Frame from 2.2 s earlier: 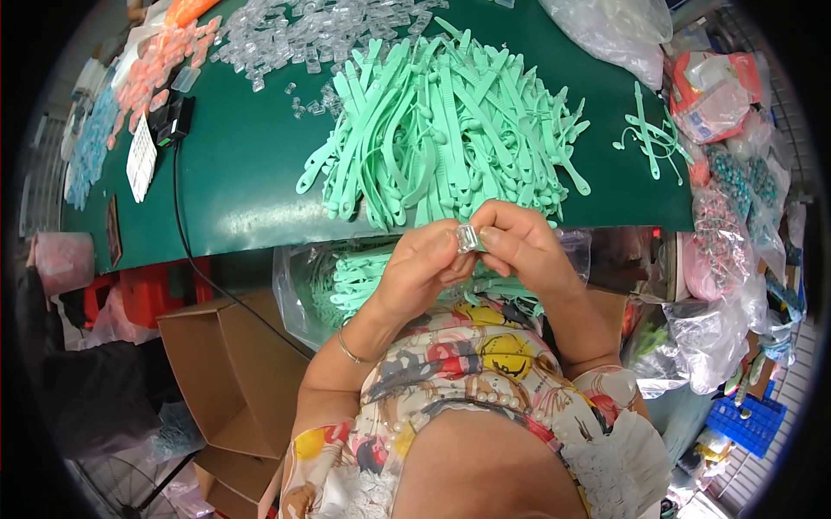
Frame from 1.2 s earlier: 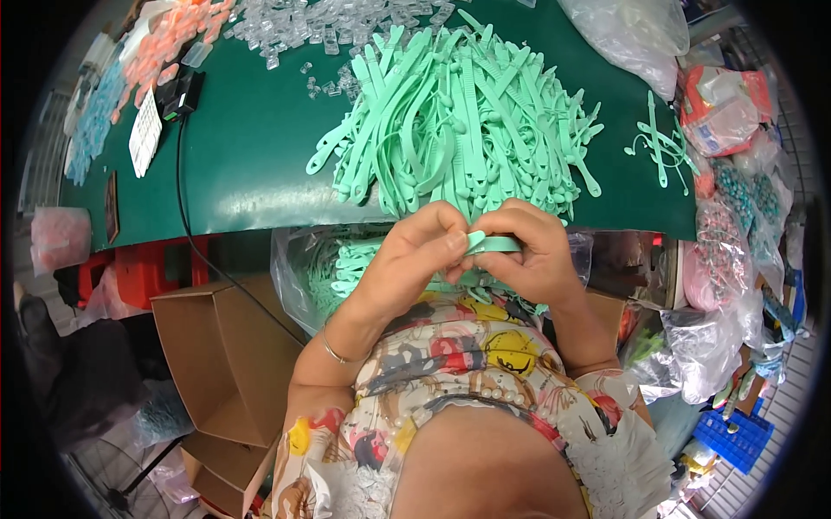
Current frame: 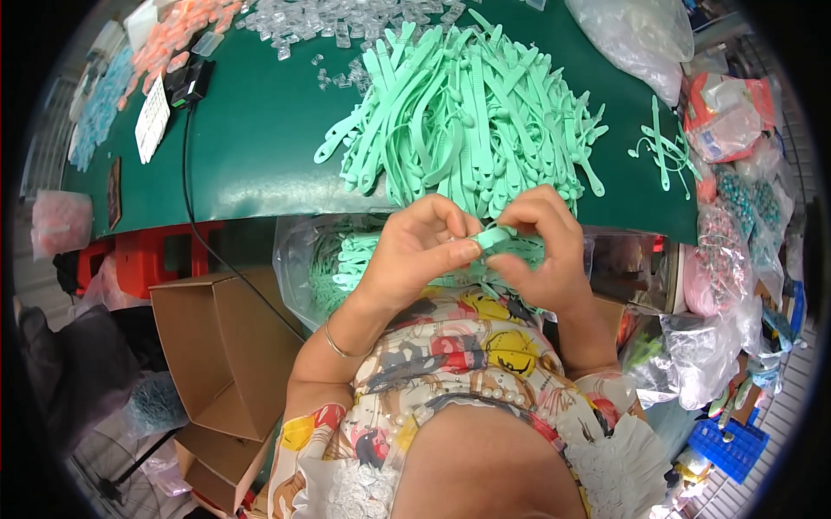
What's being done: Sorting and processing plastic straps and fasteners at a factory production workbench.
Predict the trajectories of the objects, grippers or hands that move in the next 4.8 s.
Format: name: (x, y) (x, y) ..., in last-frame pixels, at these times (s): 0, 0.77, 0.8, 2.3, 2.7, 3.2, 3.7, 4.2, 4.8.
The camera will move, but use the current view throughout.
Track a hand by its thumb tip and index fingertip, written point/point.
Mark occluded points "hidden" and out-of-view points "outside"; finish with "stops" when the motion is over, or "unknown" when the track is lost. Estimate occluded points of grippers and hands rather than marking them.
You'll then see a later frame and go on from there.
mint green strap: (491, 239) (511, 254) (513, 253) hidden hidden hidden hidden hidden hidden
mint green strap: (660, 143) (660, 143) (660, 143) (656, 131) (687, 96) (571, 83) (647, 109) (720, 202) (678, 202)
mint green strap: hidden hidden hidden hidden hidden (454, 51) (604, 86) (690, 202) (614, 228)
left hand: (474, 244)/(463, 234) (501, 255)/(498, 276) (504, 251)/(498, 272) (419, 243)/(420, 225) (407, 75)/(396, 68) (438, 71)/(436, 70) (460, 133)/(448, 118) (294, 41)/(278, 27) (307, 42)/(305, 36)
right hand: (499, 233)/(507, 222) (506, 256)/(512, 252) (504, 246)/(510, 236) (650, 124)/(656, 117) (687, 104)/(685, 91) (563, 90)/(535, 84) (692, 83)/(677, 80) (762, 200)/(744, 197) (655, 202)/(627, 196)

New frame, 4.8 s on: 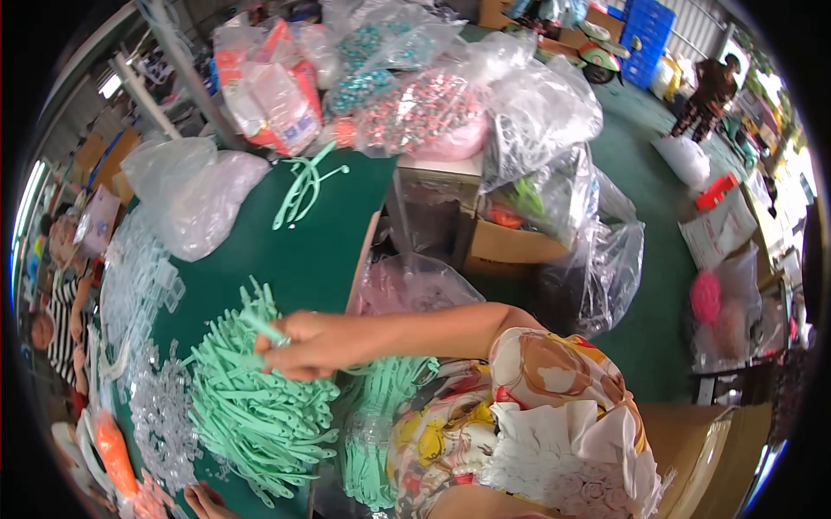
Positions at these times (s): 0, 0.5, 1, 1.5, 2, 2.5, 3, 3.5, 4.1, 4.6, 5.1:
mint green strap: (266, 331) (313, 395) (308, 417) (328, 418) (334, 421) (321, 446) (328, 443) (333, 455) (328, 446) (327, 438) (323, 437)
mint green strap: (299, 388) (328, 419) (329, 425) (336, 421) (333, 431) (330, 445) (343, 446) (367, 458) (334, 443) (334, 440) hidden
clear plastic buckle: hidden (327, 432) (324, 429) (333, 427) (331, 439) (328, 451) hidden hidden (336, 454) (334, 452) hidden
left hand: (198, 489)/(194, 484) (306, 434)/(316, 428) (307, 436)/(324, 428) (327, 434)/(335, 430) (328, 444)/(330, 435) (323, 457)/(330, 456) (352, 449)/(335, 448) (361, 467)/(372, 466) (323, 458)/(347, 456) (324, 457)/(336, 450) (300, 469)/(293, 455)
right hand: (268, 361)/(275, 371) (333, 412)/(326, 414) (322, 422)/(327, 426) (337, 421)/(342, 420) (350, 431)/(337, 423) (338, 452)/(321, 444) (340, 440)/(349, 436) (358, 453)/(380, 447) (346, 452)/(323, 445) (345, 448)/(326, 436) (332, 439)/(319, 429)

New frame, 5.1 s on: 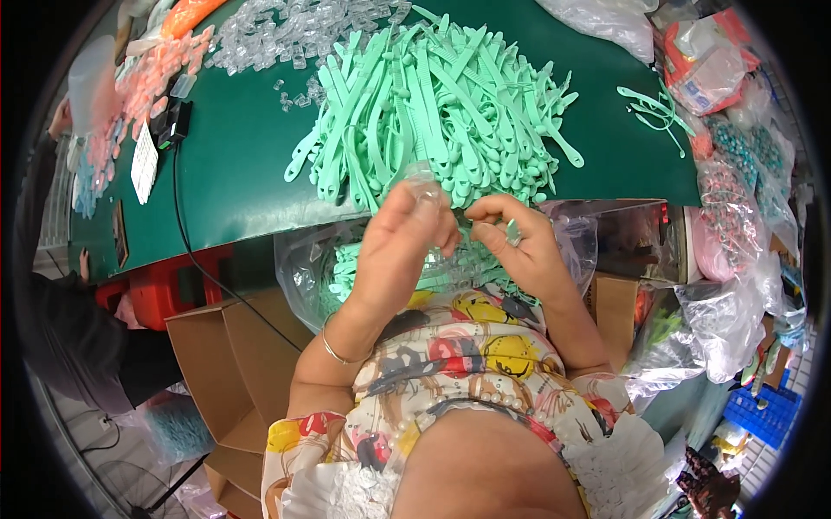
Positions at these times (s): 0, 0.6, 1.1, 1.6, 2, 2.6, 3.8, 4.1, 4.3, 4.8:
mint green strap: (512, 234) (489, 222) (487, 234) (496, 228) (480, 223) (476, 237) (479, 243) (484, 236) (488, 238) (528, 250)
clear plastic buckle: (421, 178) (470, 214) (467, 228) (468, 223) (459, 225) hidden hidden (461, 242) (467, 244) (502, 251)
left hand: (437, 210)/(445, 191) (453, 215)/(458, 241) (447, 218)/(455, 258) (460, 227)/(463, 232) (458, 222)/(467, 218) (460, 237)/(452, 239) (459, 234)/(466, 255) (457, 240)/(464, 252) (458, 239)/(467, 258) (405, 275)/(406, 264)
right hand: (477, 231)/(477, 208) (500, 218)/(485, 231) (500, 223)/(487, 241) (487, 222)/(488, 217) (477, 234)/(483, 219) (465, 254)/(463, 228) (471, 249)/(473, 224) (479, 256)/(481, 224) (488, 253)/(485, 224) (520, 262)/(526, 236)

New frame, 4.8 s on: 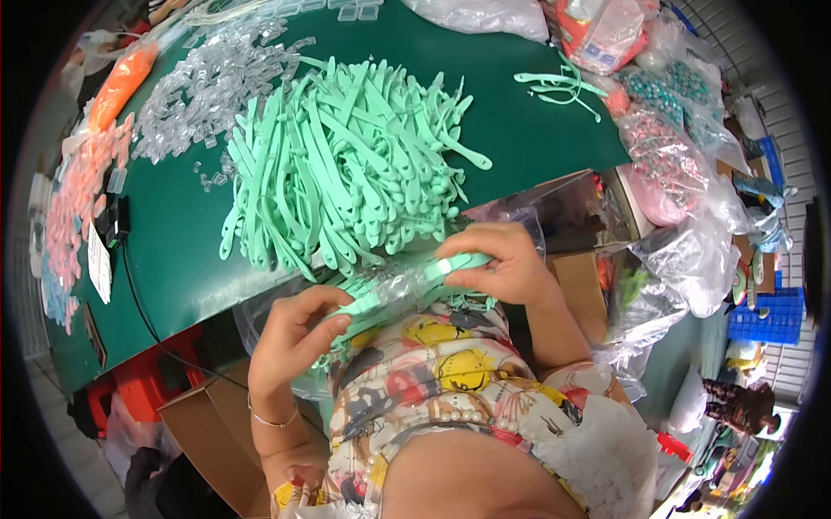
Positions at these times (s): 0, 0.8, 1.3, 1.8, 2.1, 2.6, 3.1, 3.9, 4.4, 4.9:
mint green strap: (457, 263) (435, 286) hidden hidden hidden hidden hidden hidden hidden hidden
mint green strap: (548, 79) (548, 79) (548, 79) (560, 77) (534, 79) (497, 78) stops
mint green strap: (573, 74) (573, 74) (589, 77) (591, 67) (593, 94) (579, 104) (605, 51) (486, 38) (414, 75) (469, 15)
mint green strap: hidden hidden hidden hidden hidden hidden hidden hidden (337, 94) (409, 90)
left hand: (348, 316)/(347, 306) (336, 330)/(333, 308) (325, 322)/(319, 305) (338, 315)/(333, 300) (347, 310)/(343, 294) (318, 316)/(319, 295) (202, 175)/(203, 170) (331, 113)/(315, 121) (333, 104)/(331, 109) (373, 154)/(367, 127)
right hand: (452, 277)/(451, 251) (447, 294)/(438, 275) (586, 88)/(594, 92) (584, 70)/(581, 76) (528, 72)/(527, 77) (592, 103)/(600, 109) (615, 34)/(620, 22) (521, 75)/(502, 65) (422, 91)/(408, 92) (481, 28)/(461, 45)

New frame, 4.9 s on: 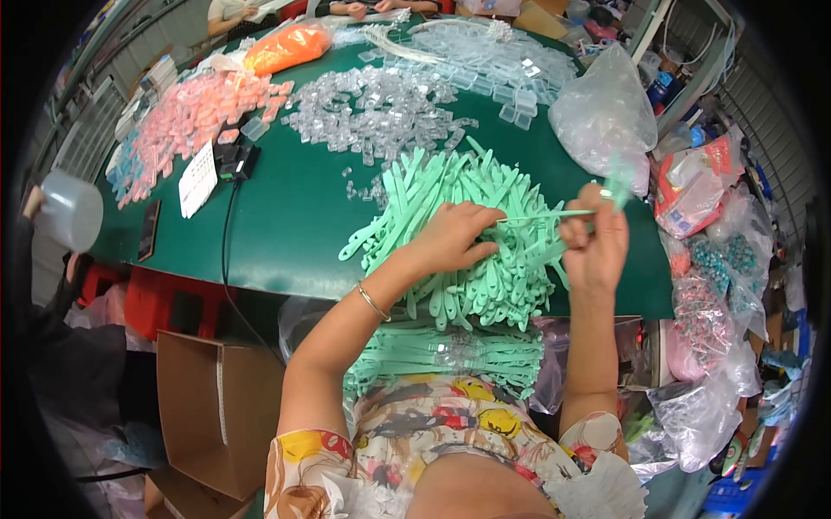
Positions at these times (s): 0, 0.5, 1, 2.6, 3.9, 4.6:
mint green strap: (610, 195) (660, 245) (616, 268) (512, 356) (540, 336) (548, 341)
mint green strap: (545, 215) (586, 292) (591, 275) (503, 320) (498, 333) (496, 336)
left hand: (495, 247)/(498, 224) (419, 145)/(407, 141) (388, 145)/(376, 139) unknown
right hand: (609, 198)/(593, 203) (654, 259)/(636, 249) (599, 272)/(584, 262) (503, 330)/(502, 308) (489, 343)/(493, 325) (483, 344)/(493, 326)

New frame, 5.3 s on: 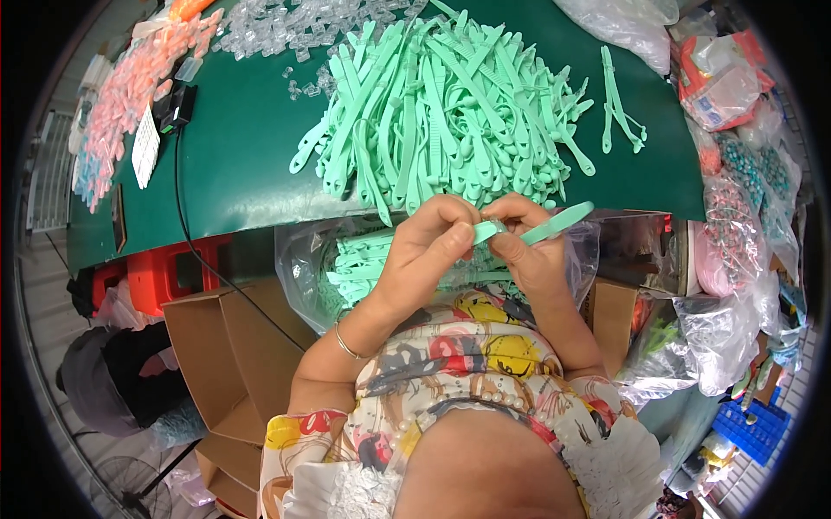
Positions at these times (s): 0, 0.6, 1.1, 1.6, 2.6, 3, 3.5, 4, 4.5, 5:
mint green strap: (553, 224) (512, 279) (542, 259) (550, 219) (488, 229) (489, 237) (489, 237) (484, 240) (486, 238) (498, 242)
mint green strap: (487, 231) (487, 238) (471, 258) (484, 237) hidden hidden hidden hidden hidden hidden
clear plastic buckle: hidden hidden hidden hidden (427, 182) (457, 214) (480, 232) (467, 233) (476, 238) (475, 234)
left hand: (461, 228)/(465, 230) (474, 237)/(465, 225) (483, 268)/(473, 268) (469, 226)/(469, 258) (436, 198)/(453, 201) (470, 226)/(469, 223) (464, 230)/(470, 239) (449, 216)/(466, 241) (455, 223)/(472, 245) (462, 230)/(468, 238)
right hand: (491, 240)/(490, 214) (490, 240)/(488, 224) (489, 252)/(494, 267) (502, 229)/(493, 222) (467, 247)/(458, 252) (492, 240)/(482, 237) (501, 225)/(486, 231) (493, 231)/(482, 237) (495, 234)/(485, 238) (490, 237)/(488, 231)

